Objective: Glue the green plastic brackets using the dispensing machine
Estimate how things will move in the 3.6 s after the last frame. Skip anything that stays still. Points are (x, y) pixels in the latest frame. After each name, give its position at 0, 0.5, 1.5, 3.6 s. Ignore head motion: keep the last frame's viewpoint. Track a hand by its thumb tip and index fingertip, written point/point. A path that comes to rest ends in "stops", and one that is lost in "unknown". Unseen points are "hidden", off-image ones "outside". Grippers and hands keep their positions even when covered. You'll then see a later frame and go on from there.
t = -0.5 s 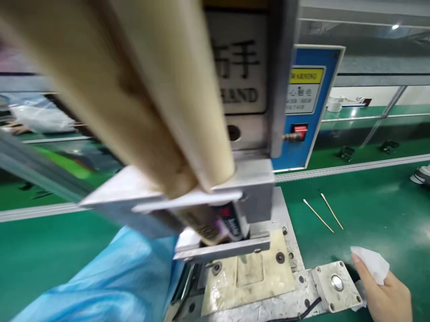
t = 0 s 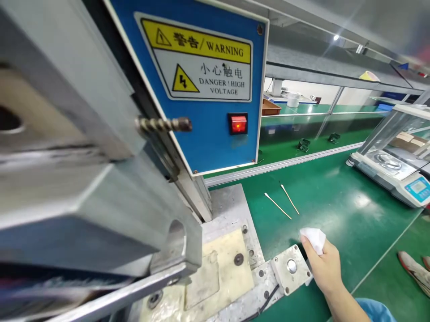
green plastic bracket: hidden hidden (192, 302) (203, 281)
right hand: (303, 238)/(301, 235) (304, 240)/(308, 238) (307, 239)/(311, 234) (296, 251)/(300, 237)

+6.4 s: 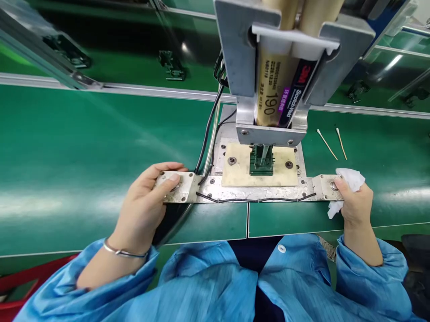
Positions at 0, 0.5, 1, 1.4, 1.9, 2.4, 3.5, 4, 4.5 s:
white wiping cloth: (349, 182) (349, 181) (349, 182) (347, 182) (347, 183) (354, 238) (301, 298) (282, 282) (281, 281)
green plastic bracket: (261, 160) (261, 160) (261, 160) (263, 158) (253, 198) (243, 282) (263, 260) (268, 251) (259, 247)
left hand: (183, 173)/(180, 166) (182, 173)/(181, 166) (240, 176)/(225, 139) (269, 169)/(259, 143) (262, 178)/(263, 186) (246, 236)/(286, 252) outside/(244, 252) (273, 302)/(244, 256) (272, 299)/(231, 248)
right hand: (334, 178)/(338, 175) (334, 178)/(338, 174) (333, 179)/(337, 176) (331, 179)/(335, 176) (332, 179)/(335, 176) (343, 265)/(334, 232) (287, 282)/(287, 303) (277, 276)/(276, 296) (259, 282)/(275, 292)

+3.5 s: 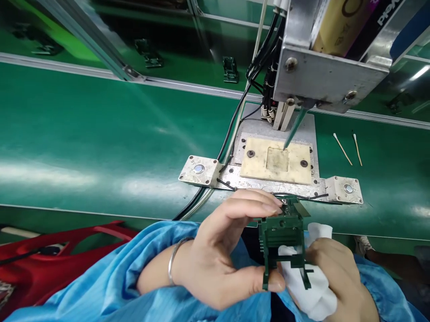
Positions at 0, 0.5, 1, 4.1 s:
white wiping cloth: (309, 284) (293, 265) (292, 266) (367, 191)
green plastic bracket: (284, 234) (286, 231) (278, 227) hidden
left hand: (284, 297)/(275, 217) (287, 277)/(272, 223) (285, 275)/(262, 215) (261, 173)/(261, 159)
right hand: (296, 269)/(296, 286) (289, 259)/(286, 277) (271, 263)/(285, 275) (355, 183)/(357, 184)

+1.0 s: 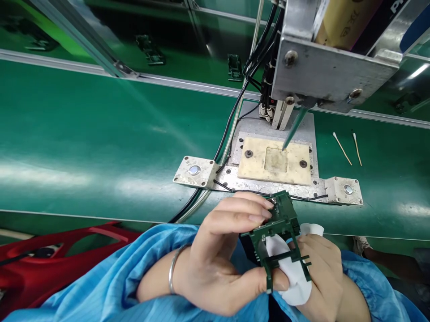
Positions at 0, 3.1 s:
white wiping cloth: (291, 271) (367, 192)
left hand: (285, 283)/(259, 223) (260, 175)/(259, 160)
right hand: (269, 269)/(284, 280) (354, 183)/(357, 184)

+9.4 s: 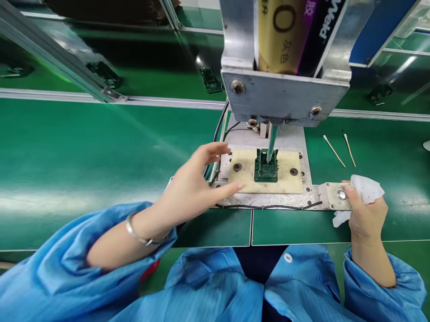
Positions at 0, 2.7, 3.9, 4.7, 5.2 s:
white wiping cloth: (365, 191) (301, 317) outside (295, 312) (295, 271)
green plastic bracket: (266, 166) (248, 282) (260, 305) (249, 263) (249, 242)
left hand: (238, 180)/(225, 148) outside/(248, 234) outside/(243, 270) outside/(243, 225) (237, 264)/(247, 202)
right hand: (345, 185)/(349, 181) (274, 318)/(295, 315) (293, 306)/outside (281, 292)/(290, 312) (268, 289)/(278, 272)

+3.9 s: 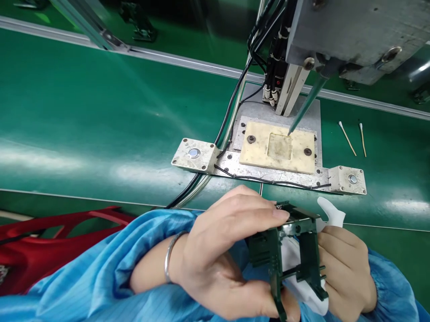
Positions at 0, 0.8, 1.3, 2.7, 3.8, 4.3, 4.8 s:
white wiping cloth: (304, 279) (306, 268) (311, 234) (375, 188) (374, 182) (376, 187) (377, 188)
green plastic bracket: (289, 250) (274, 217) (273, 200) hidden hidden hidden hidden
left hand: (297, 321)/(280, 214) (281, 267)/(270, 182) (264, 215)/(268, 166) unknown
right hand: (306, 262)/(313, 286) (295, 250)/(299, 268) (285, 245)/(292, 234) (367, 179)/(362, 180) (368, 173)/(357, 184) (367, 177)/(360, 179) (367, 179)/(367, 181)

